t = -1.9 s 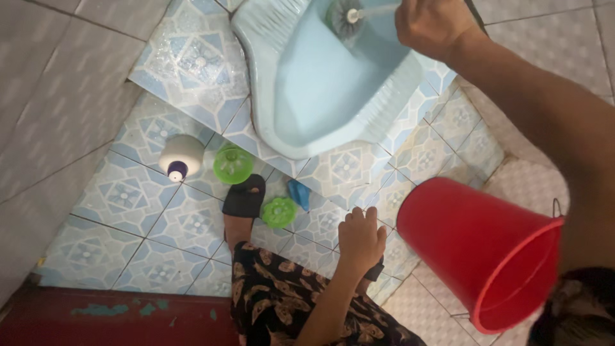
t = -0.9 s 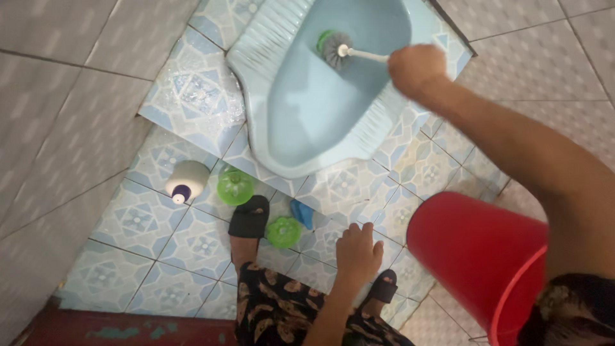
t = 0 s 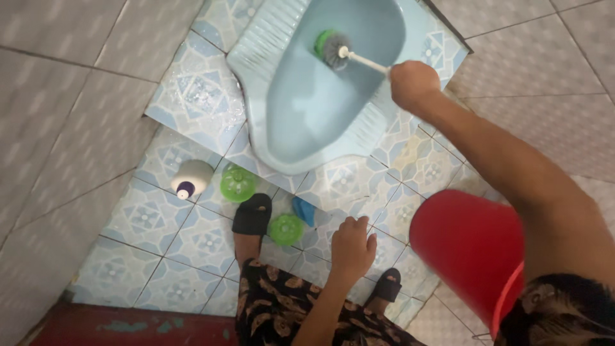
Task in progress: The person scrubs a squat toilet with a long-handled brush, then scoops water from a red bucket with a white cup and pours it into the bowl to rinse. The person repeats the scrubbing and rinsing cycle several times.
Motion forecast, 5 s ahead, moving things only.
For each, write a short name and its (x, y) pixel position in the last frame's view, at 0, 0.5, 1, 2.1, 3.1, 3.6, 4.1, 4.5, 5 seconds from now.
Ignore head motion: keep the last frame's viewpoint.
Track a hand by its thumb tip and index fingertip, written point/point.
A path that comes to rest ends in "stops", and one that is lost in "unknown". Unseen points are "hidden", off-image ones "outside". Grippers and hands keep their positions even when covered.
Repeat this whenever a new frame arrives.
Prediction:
white toilet brush with grey and green bristles: (365, 62) (353, 42) (359, 51) (362, 70) (366, 61) (360, 56) (360, 65) (357, 55) (367, 61)
right hand: (398, 86)/(399, 89) (387, 40)/(389, 38) (385, 67)/(388, 66) (396, 100)/(389, 109) (400, 87)/(401, 86) (395, 78)/(396, 73) (397, 93)/(383, 95) (392, 82)/(394, 70) (407, 85)/(407, 82)

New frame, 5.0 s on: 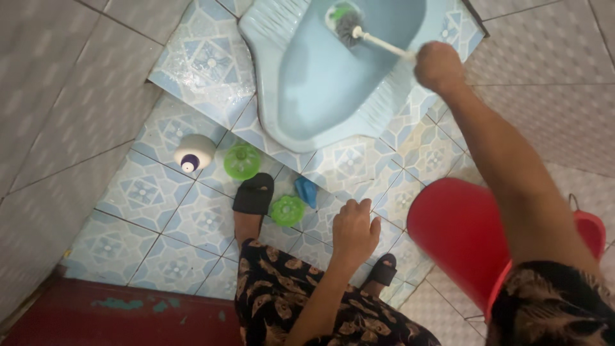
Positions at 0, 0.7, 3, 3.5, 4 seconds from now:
white toilet brush with grey and green bristles: (379, 42) (376, 37) hidden (480, 62) (440, 91)
right hand: (418, 70)/(418, 67) (409, 62)/(412, 56) (511, 19)/(510, 19) (499, 108)/(498, 111) (448, 148)/(450, 153)

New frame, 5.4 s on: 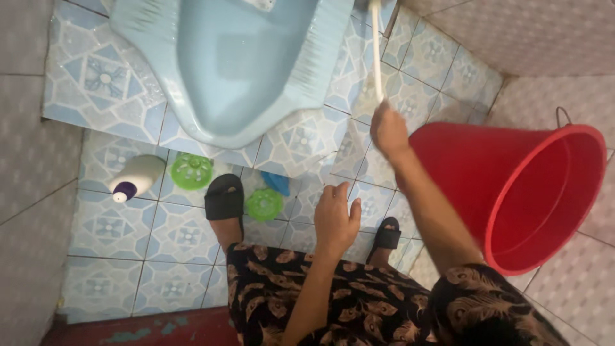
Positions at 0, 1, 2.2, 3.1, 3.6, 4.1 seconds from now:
white toilet brush with grey and green bristles: (377, 46) (348, 140) (313, 104) (143, 23) outside outside
white plastic cup with handle: hidden (531, 207) (492, 179) (294, 38) outside hidden
left hand: (358, 201)/(347, 184) (340, 191)/(336, 179) (312, 136)/(315, 135) (172, 31)/(172, 28) outside outside
right hand: (376, 111)/(380, 110) (368, 217)/(362, 206) (489, 194)/(478, 199) (304, 111)/(310, 111) outside unknown

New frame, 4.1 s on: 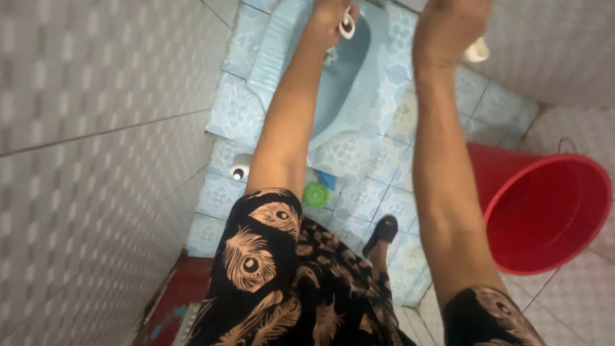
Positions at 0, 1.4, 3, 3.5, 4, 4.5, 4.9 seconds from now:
white toilet brush with grey and green bristles: (346, 21) (330, 83) (304, 76) (316, 86) (321, 91) (315, 93) (309, 93)
white plastic cup with handle: hidden (498, 206) (386, 87) (400, 105) (488, 134) (583, 165) (496, 220)
left hand: outside/(350, 5) (330, 109)/(326, 95) (308, 83)/(311, 83) (322, 100)/(321, 95) (324, 104)/(325, 102) (318, 107)/(319, 108) (311, 110)/(308, 104)

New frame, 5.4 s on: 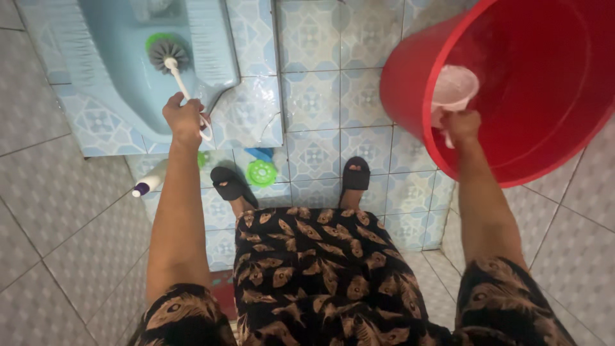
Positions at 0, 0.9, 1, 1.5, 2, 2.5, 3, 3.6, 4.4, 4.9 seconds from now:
white toilet brush with grey and green bristles: (180, 84) (177, 77) (180, 79) (184, 85) (191, 81) (195, 81) (194, 82) (196, 84) (183, 67) (195, 69)
white plastic cup with handle: (454, 90) (498, 226) (480, 225) (486, 195) (503, 199) (472, 184) (489, 189) (541, 224) (448, 92) (583, 44)
left hand: (195, 101)/(184, 93) (194, 97)/(178, 86) (197, 99)/(179, 89) (203, 103)/(185, 94) (210, 107)/(192, 95) (213, 109)/(198, 96) (213, 107)/(196, 95) (213, 107)/(197, 96) (209, 96)/(191, 84) (215, 90)/(199, 79)
right hand: (448, 112)/(446, 115) (494, 263)/(487, 261) (476, 254)/(471, 254) (478, 197)/(474, 202) (509, 214)/(503, 207) (456, 193)/(458, 195) (489, 193)/(485, 190) (491, 234)/(497, 236) (436, 117)/(439, 122) (555, 94)/(550, 95)

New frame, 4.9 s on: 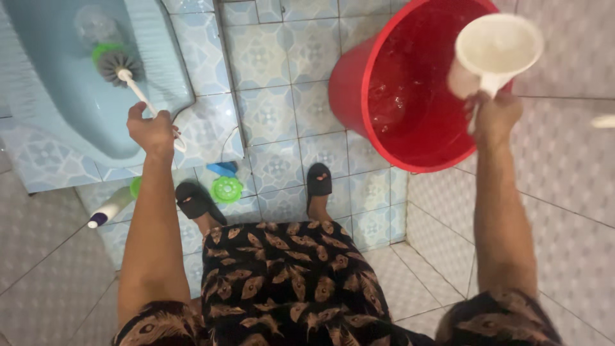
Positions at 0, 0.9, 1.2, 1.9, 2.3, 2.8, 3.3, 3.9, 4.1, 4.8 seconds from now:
white toilet brush with grey and green bristles: (139, 94) (149, 109) (153, 111) (152, 113) (151, 113) (148, 109) (145, 105) (146, 105) (139, 101) (137, 100)
white plastic cup with handle: (494, 52) (474, 15) (407, 54) (311, 147) (309, 126) (300, 108) (328, 9) (438, 80) (416, 103) (415, 102)
left hand: (164, 114)/(145, 104) (173, 126)/(157, 114) (178, 128)/(155, 121) (174, 129)/(173, 126) (174, 127)/(171, 126) (169, 124)/(169, 123) (168, 117)/(170, 118) stops
right hand: (479, 95)/(476, 96) (486, 53)/(480, 48) (430, 114)/(420, 115) (321, 140)/(319, 142) (313, 153)/(314, 156) (295, 150)/(301, 145) (306, 71)/(310, 57) (417, 109)/(430, 106) (404, 123)/(415, 122) (424, 126)/(422, 131)

